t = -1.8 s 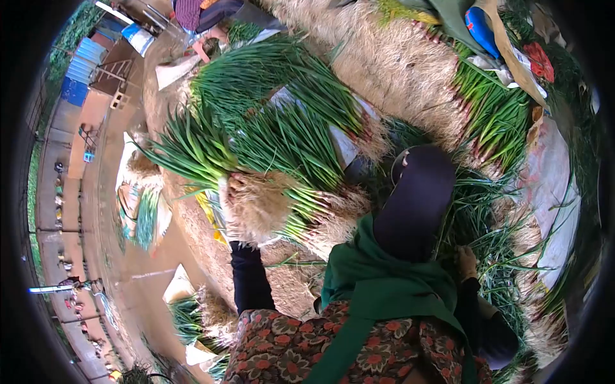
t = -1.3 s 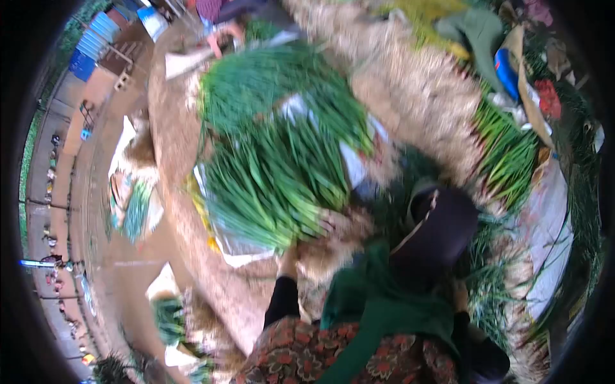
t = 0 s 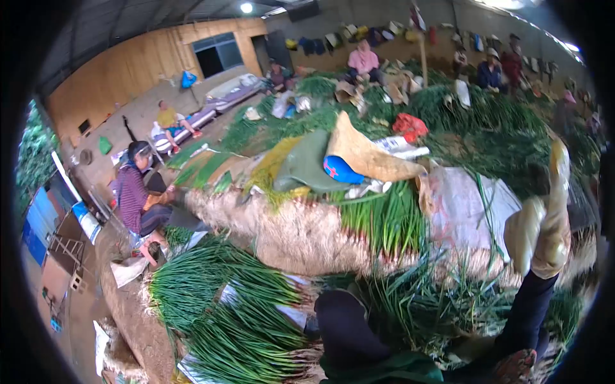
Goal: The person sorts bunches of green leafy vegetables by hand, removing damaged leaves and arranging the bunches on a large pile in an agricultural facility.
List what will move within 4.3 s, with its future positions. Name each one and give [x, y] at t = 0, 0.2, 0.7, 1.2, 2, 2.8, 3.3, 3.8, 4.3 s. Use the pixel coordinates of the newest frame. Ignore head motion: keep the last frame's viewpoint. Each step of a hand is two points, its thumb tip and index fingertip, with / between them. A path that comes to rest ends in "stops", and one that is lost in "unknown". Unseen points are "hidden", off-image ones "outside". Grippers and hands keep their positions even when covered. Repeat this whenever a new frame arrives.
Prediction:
white woven sack: [499, 209] [499, 209] [499, 209] [499, 209] [499, 209] [499, 209] [499, 209] [499, 209] [505, 223]
left hand: [255, 359]/[246, 358] [251, 366]/[241, 362] [374, 252]/[371, 234] [421, 335]/[415, 318] [402, 312]/[393, 300] [410, 310]/[405, 305] [424, 350]/[431, 332] [418, 333]/[418, 330] [440, 270]/[443, 265]
right hand: [546, 249]/[531, 152] [437, 281]/[418, 262] [474, 298]/[472, 295] [490, 284]/[491, 277] [480, 212]/[488, 204] [433, 339]/[434, 335] [551, 271]/[549, 267] [500, 307]/[498, 305] [509, 253]/[513, 245]

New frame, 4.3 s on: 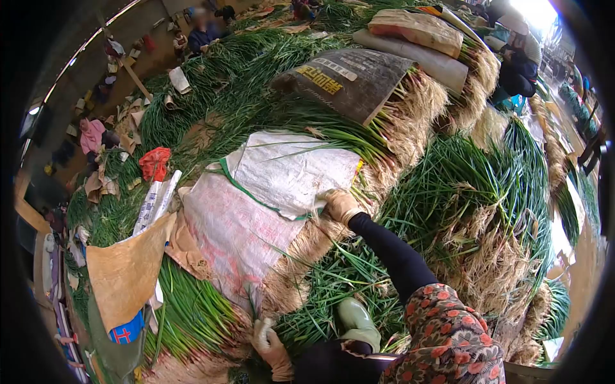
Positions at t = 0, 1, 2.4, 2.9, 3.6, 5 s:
white woven sack: [293, 173] [272, 196] [237, 205] [192, 254] [187, 267] [187, 267]
large bundle of green onions: [341, 137] [341, 137] [302, 160] [273, 200] [282, 195] [242, 205]
left hand: [268, 331]/[265, 323] [284, 236]/[286, 233] [226, 235]/[215, 225] [164, 296]/[162, 289] outside [307, 255]/[288, 255]
right hand: [324, 207]/[320, 194] [306, 227]/[296, 221] [345, 189]/[341, 180] [316, 252]/[312, 239] [358, 279]/[361, 276] [294, 207]/[297, 195]

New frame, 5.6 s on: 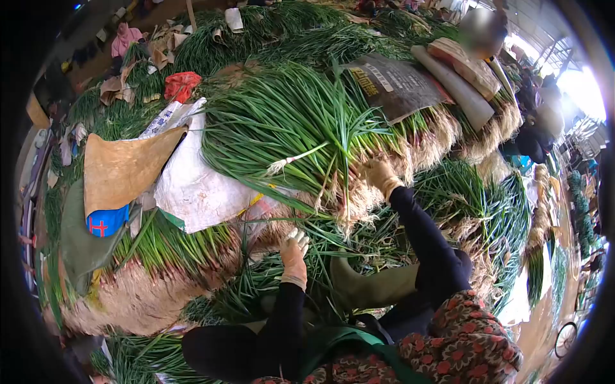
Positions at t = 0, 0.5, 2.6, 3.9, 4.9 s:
large bundle of green onions: [296, 142] [305, 154] stops
small bunch of green onions: hidden [241, 250] [263, 249] [273, 244] [266, 244]
left hand: [296, 234]/[298, 229] [252, 263]/[257, 245] [287, 260]/[291, 252] [290, 260]/[306, 258] [294, 262]/[296, 260]
right hand: [359, 177]/[358, 170] [311, 194]/[303, 186] [306, 254]/[304, 249] [300, 261]/[302, 257] [296, 252]/[299, 244]

